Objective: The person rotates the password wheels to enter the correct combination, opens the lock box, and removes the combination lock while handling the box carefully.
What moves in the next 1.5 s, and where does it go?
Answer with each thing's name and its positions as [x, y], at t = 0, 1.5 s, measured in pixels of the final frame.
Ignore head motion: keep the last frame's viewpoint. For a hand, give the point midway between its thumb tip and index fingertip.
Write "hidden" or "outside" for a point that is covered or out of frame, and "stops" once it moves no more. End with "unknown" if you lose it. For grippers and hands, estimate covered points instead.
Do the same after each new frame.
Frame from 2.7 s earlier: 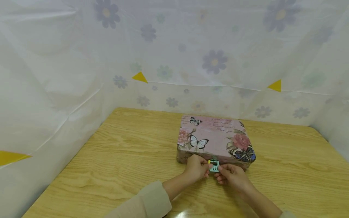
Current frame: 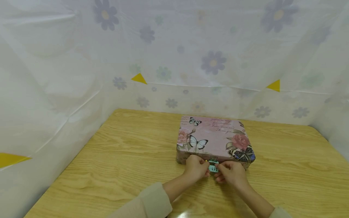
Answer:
small teal combination padlock: [213, 167] [226, 177]
left hand: [211, 166] [225, 177]
right hand: [217, 168] [231, 177]

